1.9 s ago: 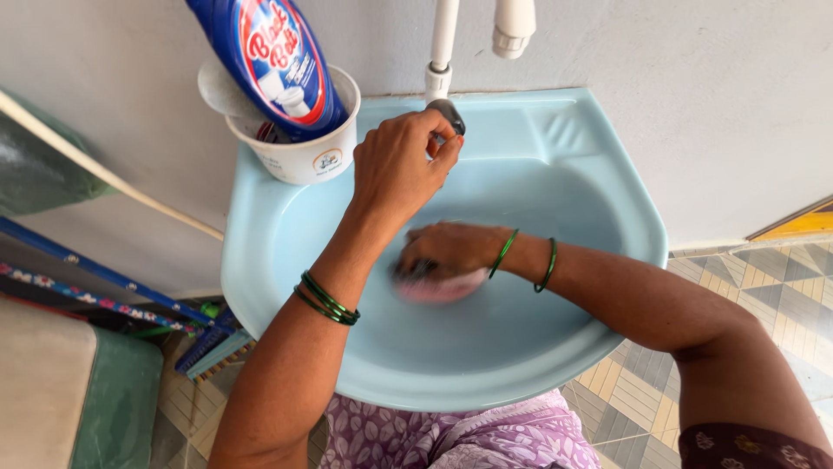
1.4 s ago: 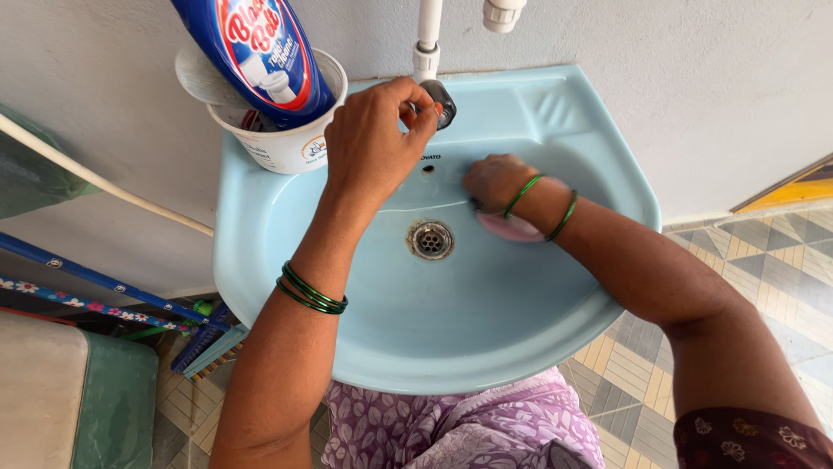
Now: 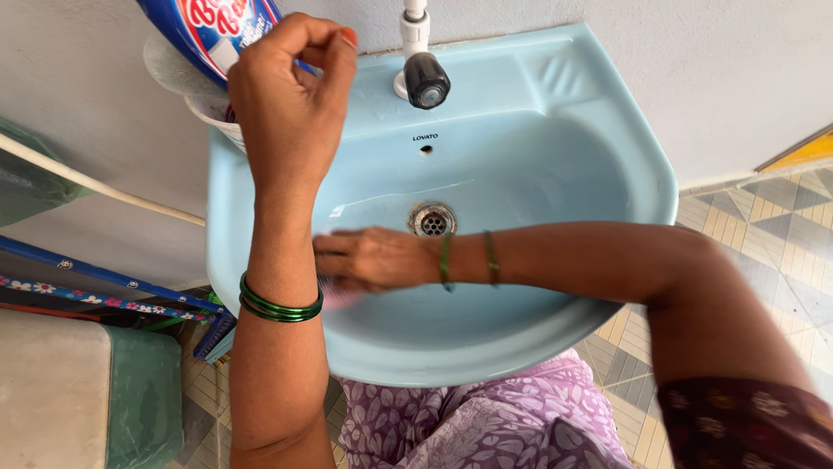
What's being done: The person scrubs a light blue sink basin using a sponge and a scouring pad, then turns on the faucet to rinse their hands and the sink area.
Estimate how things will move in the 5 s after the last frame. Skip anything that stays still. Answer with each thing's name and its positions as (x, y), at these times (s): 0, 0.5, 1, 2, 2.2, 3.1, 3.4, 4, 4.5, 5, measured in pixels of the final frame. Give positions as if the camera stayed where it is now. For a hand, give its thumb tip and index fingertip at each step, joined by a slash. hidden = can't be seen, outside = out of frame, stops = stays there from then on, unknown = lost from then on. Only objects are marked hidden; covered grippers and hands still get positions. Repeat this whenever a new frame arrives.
pink sponge with steel scouring pad: (338, 289) (457, 186) (405, 297) (361, 283) (360, 255) (443, 274) (411, 274) (445, 288) (376, 196) (459, 153)
left hand: (346, 32)/(348, 40) (360, 48)/(356, 61) (361, 45)/(356, 65) (380, 53)/(369, 74) (378, 61)/(374, 70) (379, 62)/(375, 72) (383, 62)/(376, 76) (389, 63)/(382, 79) (393, 68)/(382, 83) (391, 70)/(383, 83)
right hand: (342, 285)/(311, 263) (411, 216)/(411, 214) (399, 299)/(368, 291) (347, 280)/(310, 254) (365, 249)/(320, 233) (423, 275)/(414, 258) (397, 281)/(388, 266) (430, 287)/(415, 272) (372, 234)/(359, 228) (421, 192)/(419, 177)

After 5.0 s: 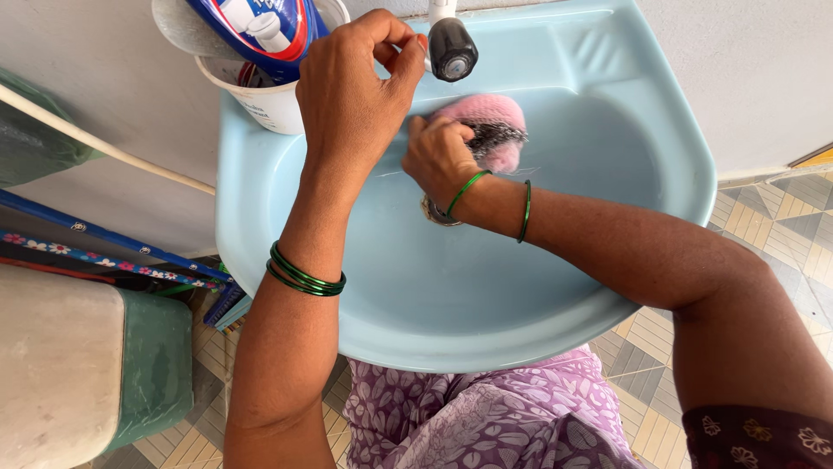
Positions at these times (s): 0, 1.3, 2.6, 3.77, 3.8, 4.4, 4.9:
pink sponge with steel scouring pad: (484, 132) (441, 111) hidden (436, 109) (426, 118) (401, 215) (404, 267)
left hand: (420, 36)/(410, 51) (410, 39)/(399, 51) (408, 32)/(399, 47) (397, 21)/(384, 36) (397, 22)/(384, 37) (404, 26)/(391, 41) (405, 20)/(392, 35)
right hand: (442, 172)/(440, 156) (397, 170)/(373, 153) (381, 70)/(381, 71) (446, 145)/(432, 119) (442, 158)/(426, 131) (407, 223)/(398, 201) (409, 256)/(379, 235)

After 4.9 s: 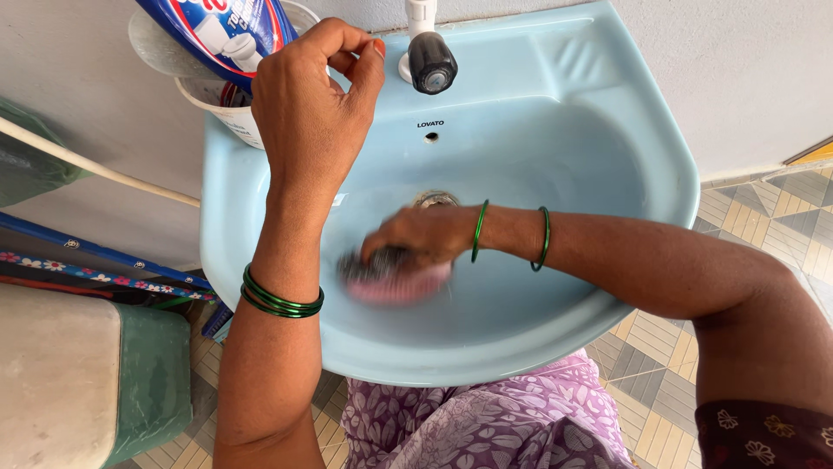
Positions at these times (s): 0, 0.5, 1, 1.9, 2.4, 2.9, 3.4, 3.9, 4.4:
pink sponge with steel scouring pad: (393, 276) (387, 287) (409, 279) (471, 171) (544, 123) (541, 171) (483, 244) (471, 264) (448, 243)
right hand: (397, 266)/(367, 245) (398, 282)/(367, 269) (416, 279)/(383, 261) (433, 207)/(429, 192) (490, 163)/(490, 148) (491, 195)/(484, 187) (472, 213)/(464, 207) (477, 258)/(450, 244) (445, 240)/(428, 229)

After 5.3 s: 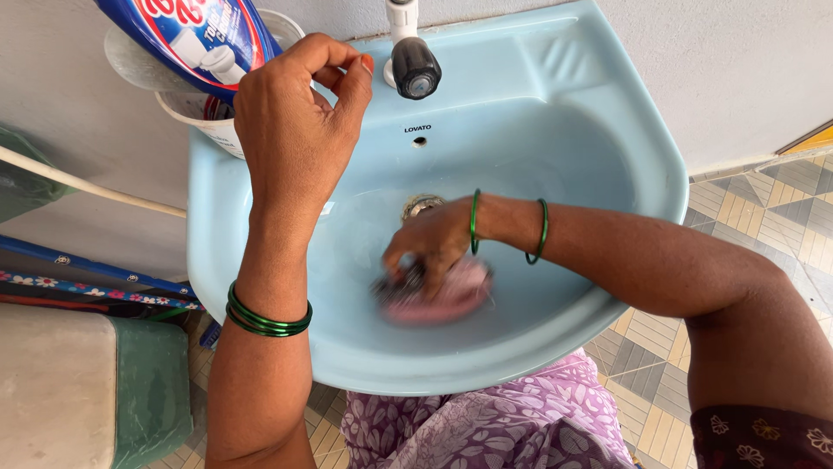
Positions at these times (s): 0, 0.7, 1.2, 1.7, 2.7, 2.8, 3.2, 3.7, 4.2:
pink sponge with steel scouring pad: (435, 290) (471, 233) (420, 269) (368, 305) (377, 305) (327, 318) (404, 254) (481, 134) (450, 135)
left hand: (367, 57)/(357, 70) (344, 90)/(332, 87) unknown
right hand: (430, 280)/(414, 269) (458, 239)/(447, 217) (329, 260)/(318, 242) (350, 305)/(317, 284) (371, 286)/(355, 278) (349, 307)/(311, 296) (409, 238)/(413, 238) (475, 118)/(462, 101) (434, 134)/(465, 112)

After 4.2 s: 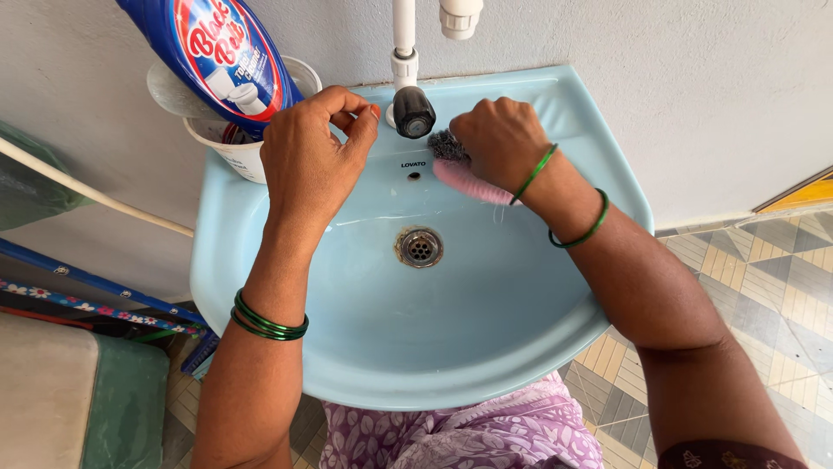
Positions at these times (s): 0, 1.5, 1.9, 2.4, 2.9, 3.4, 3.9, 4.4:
pink sponge with steel scouring pad: (466, 169) (478, 234) (450, 286) (414, 269) stops
left hand: (372, 110)/(369, 117) (373, 104)/(365, 114) (372, 104)/(362, 114) (370, 104)/(361, 116) (374, 106)/(365, 118) (376, 106)/(367, 117) (371, 112)/(364, 121) (430, 156)/(427, 163)
right hand: (449, 168)/(477, 150) (475, 215)/(464, 205) (456, 267)/(432, 256) (422, 209)/(465, 202) (405, 101)/(424, 143) (406, 143)/(453, 136) (418, 80)/(425, 121) (437, 64)/(440, 103)

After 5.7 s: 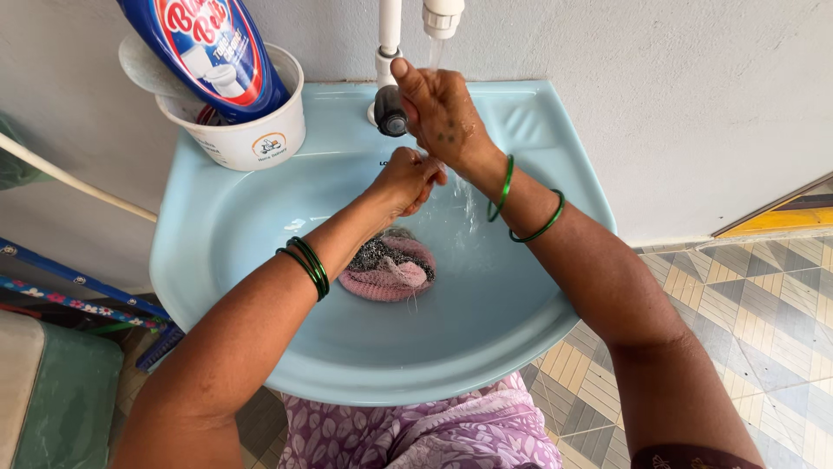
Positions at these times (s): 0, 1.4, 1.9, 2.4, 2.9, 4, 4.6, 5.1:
pink sponge with steel scouring pad: (388, 266) (388, 266) (375, 275) (408, 251) stops
left hand: (439, 161)/(438, 181) (398, 173)/(395, 179) (364, 195)/(354, 192) (374, 183)/(351, 187) (383, 205)/(373, 201) (430, 224)/(411, 239) (403, 215)/(397, 215) (399, 214)/(391, 212)
right hand: (401, 69)/(422, 120) (384, 105)/(394, 118) (382, 262)/(367, 243) (386, 194)/(392, 206) (393, 167)/(396, 182) (426, 151)/(426, 166) (378, 113)/(410, 99) (397, 104)/(408, 108)

